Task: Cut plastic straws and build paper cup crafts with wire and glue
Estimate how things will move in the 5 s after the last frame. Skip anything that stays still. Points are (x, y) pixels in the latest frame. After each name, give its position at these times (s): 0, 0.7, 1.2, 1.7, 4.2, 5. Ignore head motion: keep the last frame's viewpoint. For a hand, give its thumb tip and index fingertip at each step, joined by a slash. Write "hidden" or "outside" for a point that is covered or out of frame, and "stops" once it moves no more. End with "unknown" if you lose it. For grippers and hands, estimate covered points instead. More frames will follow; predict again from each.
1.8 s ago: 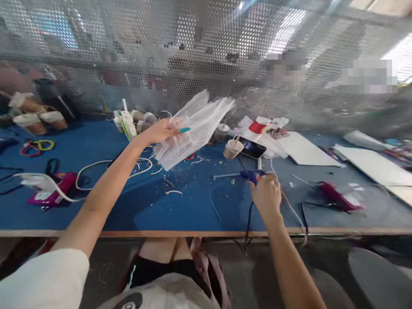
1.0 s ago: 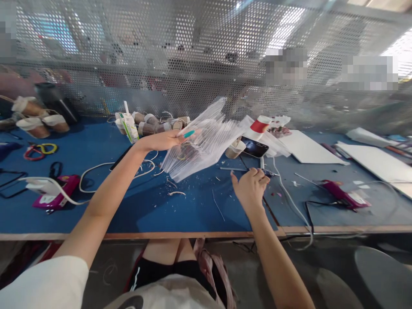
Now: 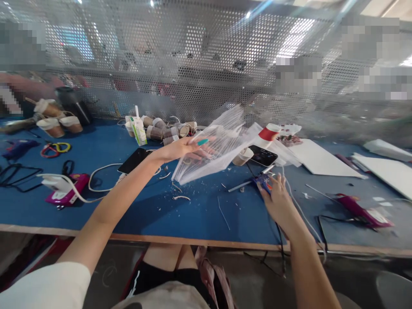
sheet of clear plastic straws: (214, 148) (201, 179) (199, 186) (207, 196) (207, 164) (204, 165)
scissors with red and yellow handles: hidden hidden hidden (189, 155) (233, 151) (223, 177)
left hand: (202, 145)/(215, 138) (169, 171)/(169, 166) (170, 186)/(184, 182) (189, 196)/(196, 188) (202, 165)/(198, 149) (198, 178)/(196, 170)
right hand: (259, 185)/(266, 174) (226, 171)/(230, 177) (221, 177)/(224, 164) (201, 151)/(200, 153) (228, 132)/(229, 150) (227, 159)/(220, 181)

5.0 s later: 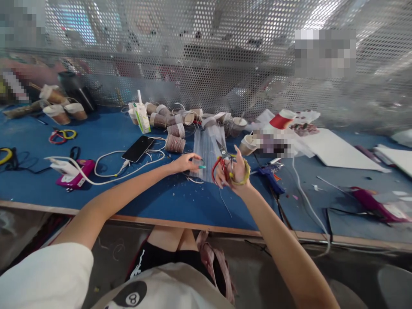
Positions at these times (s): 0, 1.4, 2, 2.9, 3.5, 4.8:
sheet of clear plastic straws: (209, 154) (210, 145) (204, 149) stops
scissors with red and yellow handles: (228, 166) (225, 195) (221, 193) (215, 190) (212, 188) (211, 187)
left hand: (202, 167)/(201, 159) (209, 165)/(217, 155) (201, 166)/(217, 152) (201, 168)/(219, 149) (198, 168)/(220, 147) (200, 172)/(223, 150)
right hand: (233, 147)/(225, 169) (234, 177)/(219, 203) unknown

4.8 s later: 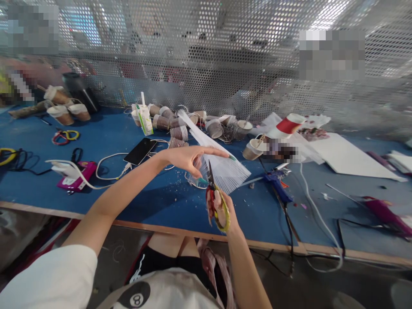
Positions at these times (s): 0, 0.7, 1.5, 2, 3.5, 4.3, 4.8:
sheet of clear plastic straws: (211, 155) (211, 151) (214, 151) (214, 151) (208, 144) (210, 147) (210, 148)
scissors with red and yellow handles: (215, 196) (217, 192) (222, 191) (219, 192) (224, 189) (224, 188) (222, 185)
left hand: (204, 179)/(228, 156) (212, 170)/(230, 153) (205, 171)/(225, 145) (205, 177)/(226, 149) (214, 155)/(221, 147) (211, 168)/(224, 144) (210, 169)/(225, 145)
right hand: (211, 191)/(209, 199) (212, 190)/(212, 197) (226, 196)/(212, 197) (218, 191)/(213, 195) (225, 187)/(219, 195) (222, 185)/(219, 195) (220, 183)/(217, 192)

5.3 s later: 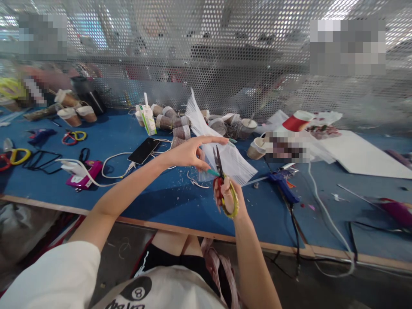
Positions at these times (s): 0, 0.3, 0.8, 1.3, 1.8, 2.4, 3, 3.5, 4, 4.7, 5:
left hand: (211, 168)/(229, 143) (214, 156)/(225, 140) (212, 160)/(222, 139) (212, 162)/(223, 138) (212, 163)/(224, 138) (212, 166)/(225, 138) (212, 169)/(229, 136) (212, 165)/(225, 133) (211, 155)/(215, 140) (209, 164)/(222, 139) (209, 166)/(223, 140)
right hand: (221, 181)/(218, 189) (224, 176)/(220, 187) (225, 174)/(221, 187) (221, 176)/(223, 188) (226, 175)/(221, 182) (221, 173)/(223, 185) (222, 173)/(222, 185) (221, 172)/(222, 189) (216, 173)/(220, 190) stops

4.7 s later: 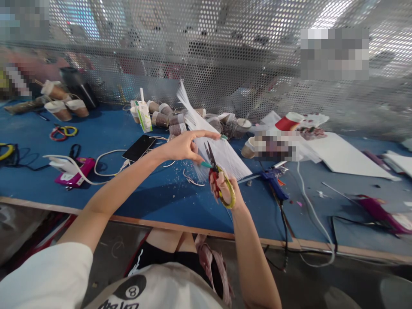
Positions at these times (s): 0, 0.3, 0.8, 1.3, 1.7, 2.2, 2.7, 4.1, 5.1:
sheet of clear plastic straws: (207, 140) (207, 140) (208, 139) (207, 140) (209, 140) (209, 141) (201, 133) (198, 138) (201, 141)
scissors with red and yellow handles: (218, 175) (218, 175) (219, 174) (219, 173) (220, 173) (219, 172) (211, 157) (208, 161) (208, 161)
left hand: (206, 162)/(219, 138) (205, 164)/(220, 139) (208, 162)/(222, 136) (207, 158)/(218, 136) (207, 161)/(219, 136) (207, 163)/(222, 137) (199, 149)/(210, 122) (199, 137)/(201, 130) (196, 152)/(204, 131)
right hand: (215, 173)/(213, 184) (215, 173)/(214, 181) (217, 172)/(213, 180) (218, 172)/(214, 180) (216, 170)/(216, 181) (217, 168)/(215, 180) (206, 151)/(208, 163) (200, 157)/(205, 168) (204, 158)/(208, 170)

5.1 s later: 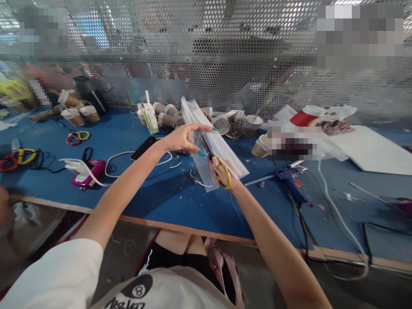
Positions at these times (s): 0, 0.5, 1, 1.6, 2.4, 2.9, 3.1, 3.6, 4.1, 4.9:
sheet of clear plastic straws: (207, 142) (210, 143) (211, 145) (212, 146) (212, 145) (212, 146) (213, 145) (215, 145) (216, 145) (220, 143)

